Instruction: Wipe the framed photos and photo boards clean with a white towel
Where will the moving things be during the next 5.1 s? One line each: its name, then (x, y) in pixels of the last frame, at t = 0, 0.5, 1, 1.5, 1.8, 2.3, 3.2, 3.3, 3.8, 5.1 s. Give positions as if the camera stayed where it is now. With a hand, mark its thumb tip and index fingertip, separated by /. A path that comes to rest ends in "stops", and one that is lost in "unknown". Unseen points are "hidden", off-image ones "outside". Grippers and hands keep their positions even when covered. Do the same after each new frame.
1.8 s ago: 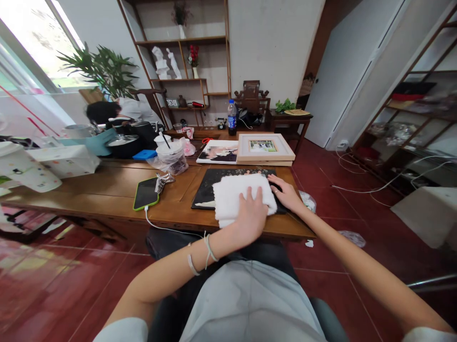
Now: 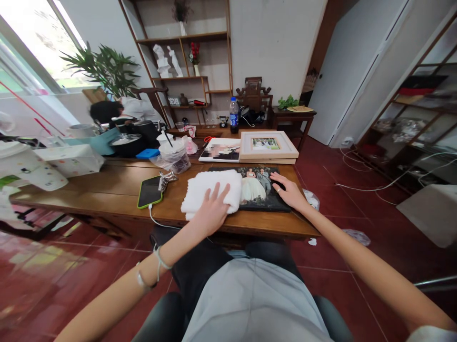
white folded towel: (212, 193) (209, 180) (221, 190) (225, 182) (222, 173) (244, 194) (256, 206) (254, 203) (255, 170) (247, 181)
left hand: (224, 212)/(225, 211) (224, 192)/(225, 189) (236, 205)/(237, 201) (239, 197)/(240, 194) (239, 182)/(239, 178) (262, 210)/(262, 204) (277, 227)/(277, 218) (273, 222)/(274, 214) (276, 171)/(271, 174) (263, 194)/(265, 189)

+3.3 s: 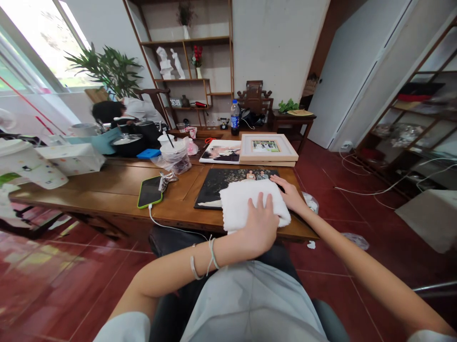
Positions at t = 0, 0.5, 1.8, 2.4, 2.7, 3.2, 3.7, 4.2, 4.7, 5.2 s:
white folded towel: (253, 204) (256, 172) (247, 182) (208, 179) (235, 189) (227, 190) (205, 196) (247, 199) (199, 195) (249, 198)
left hand: (273, 224)/(273, 216) (276, 173)/(272, 176) (263, 196)/(265, 191) (222, 187)/(224, 184) (250, 206)/(252, 202) (240, 206)/(244, 204) (224, 210)/(227, 208) (263, 219)/(266, 215) (216, 206)/(218, 205) (264, 217)/(267, 212)

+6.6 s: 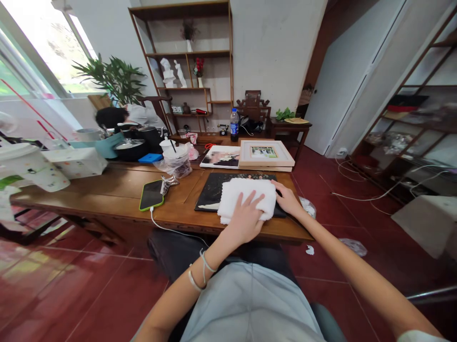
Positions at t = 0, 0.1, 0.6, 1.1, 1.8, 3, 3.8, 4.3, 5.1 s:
white folded towel: (246, 199) (240, 196) (200, 191) (245, 203) (249, 179) (239, 183) (237, 190) (236, 180) (228, 187)
left hand: (260, 220)/(263, 218) (253, 214)/(256, 212) (217, 199)/(218, 199) (258, 226)/(262, 223) (264, 189)/(265, 186) (253, 195)/(255, 192) (254, 205)/(255, 202) (251, 193)/(252, 190) (242, 202)/(243, 200)

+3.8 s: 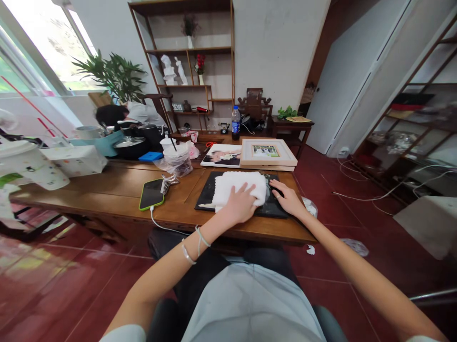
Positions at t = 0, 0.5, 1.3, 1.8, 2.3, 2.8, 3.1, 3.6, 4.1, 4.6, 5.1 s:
white folded towel: (239, 190) (237, 179) (229, 187) (233, 182) (235, 198) (220, 173) (216, 188) (210, 190) (214, 177) (235, 206) (218, 177)
left hand: (256, 205)/(257, 203) (253, 193)/(254, 190) (244, 202)/(245, 199) (247, 195)/(249, 192) (248, 216)/(251, 216) (235, 183)/(234, 180) (231, 202)/(230, 203) (228, 202)/(226, 203) (231, 185)/(231, 183) (249, 229)/(251, 229) (239, 184)/(238, 181)

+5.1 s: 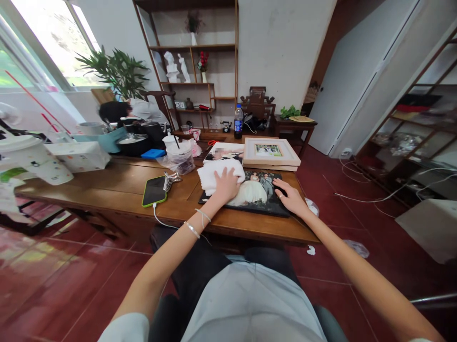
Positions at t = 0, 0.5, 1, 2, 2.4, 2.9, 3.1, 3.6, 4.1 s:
white folded towel: (221, 176) (252, 178) (207, 178) (210, 191) (202, 197) (255, 206) (235, 205) (204, 204) (260, 212)
left hand: (241, 183)/(240, 180) (271, 184)/(268, 183) (228, 180)/(226, 180) (232, 198)/(232, 195) (225, 202)/(224, 199) (276, 227)/(275, 221) (253, 221)/(255, 218) (229, 211)/(228, 209) (284, 230)/(283, 218)

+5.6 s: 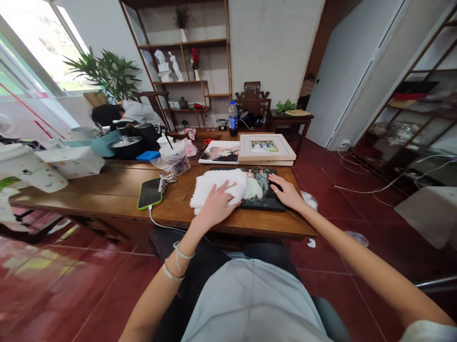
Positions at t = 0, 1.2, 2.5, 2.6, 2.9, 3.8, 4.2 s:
white folded towel: (218, 190) (213, 188) (227, 209) (226, 203) (224, 179) (241, 204) (241, 175)
left hand: (240, 204)/(236, 205) (228, 201)/(228, 201) (243, 227)/(242, 226) (243, 222)/(242, 220) (240, 188)/(240, 186) (259, 222)/(257, 218) (259, 185)/(257, 181)

